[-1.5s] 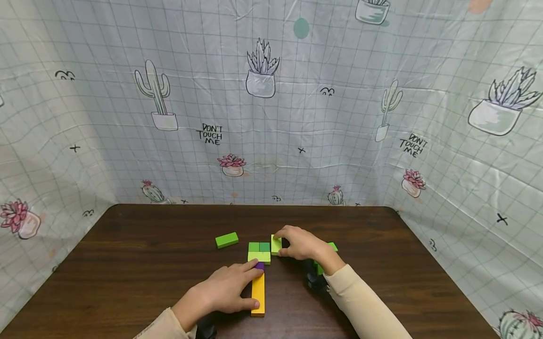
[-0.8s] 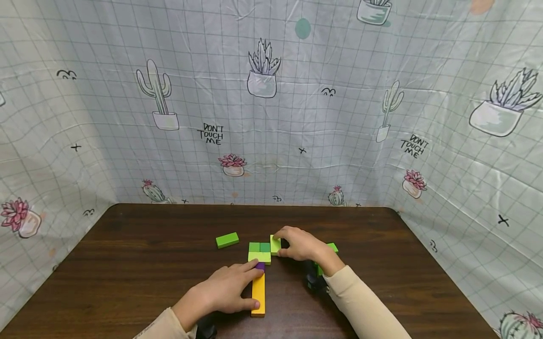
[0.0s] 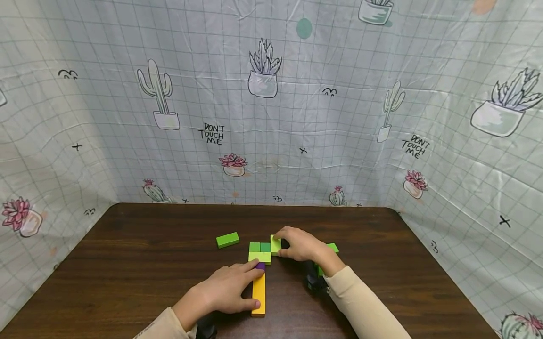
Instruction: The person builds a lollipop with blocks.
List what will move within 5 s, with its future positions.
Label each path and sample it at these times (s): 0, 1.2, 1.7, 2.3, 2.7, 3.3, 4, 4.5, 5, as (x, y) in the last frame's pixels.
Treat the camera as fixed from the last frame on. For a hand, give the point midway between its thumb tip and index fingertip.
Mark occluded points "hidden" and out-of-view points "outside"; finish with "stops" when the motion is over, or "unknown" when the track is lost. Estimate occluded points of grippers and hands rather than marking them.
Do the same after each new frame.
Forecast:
green rectangular block: (227, 240) (227, 240) (227, 240) (227, 240) (229, 240) (231, 243) (240, 245) (244, 243) (244, 243)
left hand: (266, 287) (265, 282) (252, 263) (241, 243) (237, 240) (237, 245) (244, 246) (247, 244) (248, 244)

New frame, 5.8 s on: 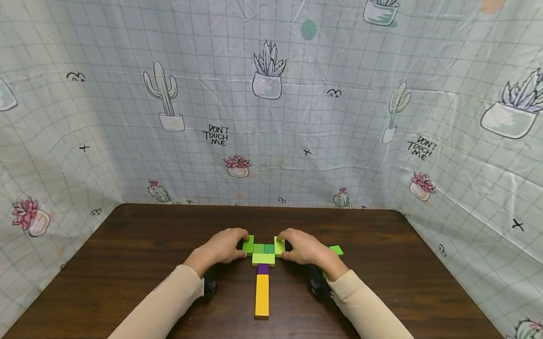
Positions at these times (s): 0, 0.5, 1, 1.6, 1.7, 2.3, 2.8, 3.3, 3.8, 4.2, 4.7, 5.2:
small green square block: (337, 250) (337, 250) (337, 250) (337, 250) (337, 250) (337, 250) (335, 251) (333, 251) (331, 250) (330, 250) (328, 246) (306, 242)
right hand: (280, 246) (280, 247) (283, 243) (307, 246) (310, 248) (331, 249) (333, 250) (331, 249) (328, 249) (328, 248) (326, 244) (305, 240)

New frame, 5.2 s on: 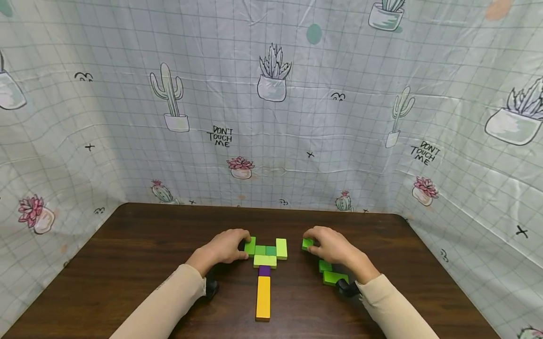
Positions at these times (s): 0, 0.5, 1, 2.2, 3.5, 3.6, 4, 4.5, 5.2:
small green square block: (308, 244) (286, 242) (271, 240) (260, 241) stops
right hand: (306, 242) (286, 240) (271, 238) (260, 239) (275, 245) (278, 246) (292, 249) (304, 257) (311, 262)

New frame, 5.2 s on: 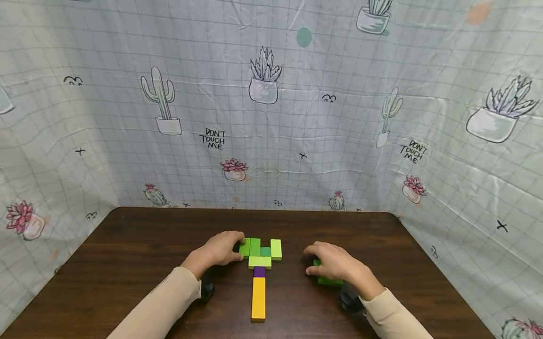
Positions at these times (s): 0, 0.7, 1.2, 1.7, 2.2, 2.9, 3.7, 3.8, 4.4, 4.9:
small light green square block: (317, 263) (318, 263) (315, 262) (315, 262) (311, 261) (309, 261) (310, 259) (310, 259) (305, 257) (282, 243)
right hand: (305, 262) (309, 263) (306, 262) (308, 261) (304, 262) (305, 260) (306, 259) (307, 259) (302, 255) (281, 241)

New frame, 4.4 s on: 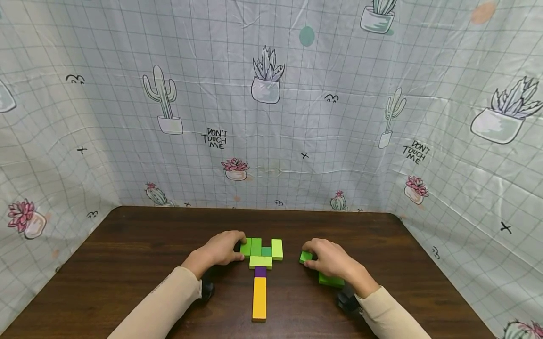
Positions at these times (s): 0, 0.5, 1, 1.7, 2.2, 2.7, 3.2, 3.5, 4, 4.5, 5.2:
small light green square block: (306, 257) (284, 243) (270, 238) (266, 242) stops
right hand: (303, 256) (283, 241) (270, 236) (266, 239) (266, 240) (278, 245) (279, 246) (279, 246) (279, 246) (279, 246) (288, 246)

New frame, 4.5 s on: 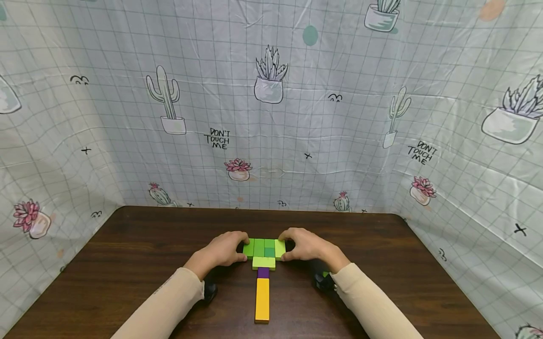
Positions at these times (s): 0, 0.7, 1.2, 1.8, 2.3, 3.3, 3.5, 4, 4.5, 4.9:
green rectangular block: (327, 274) (327, 274) (327, 274) (335, 280) (334, 277) (316, 260) (309, 252) (289, 235) (270, 234) (267, 234)
right hand: (282, 247) (292, 247) (312, 261) (330, 277) (331, 276) (315, 257) (310, 250) (291, 233) (272, 230) (269, 231)

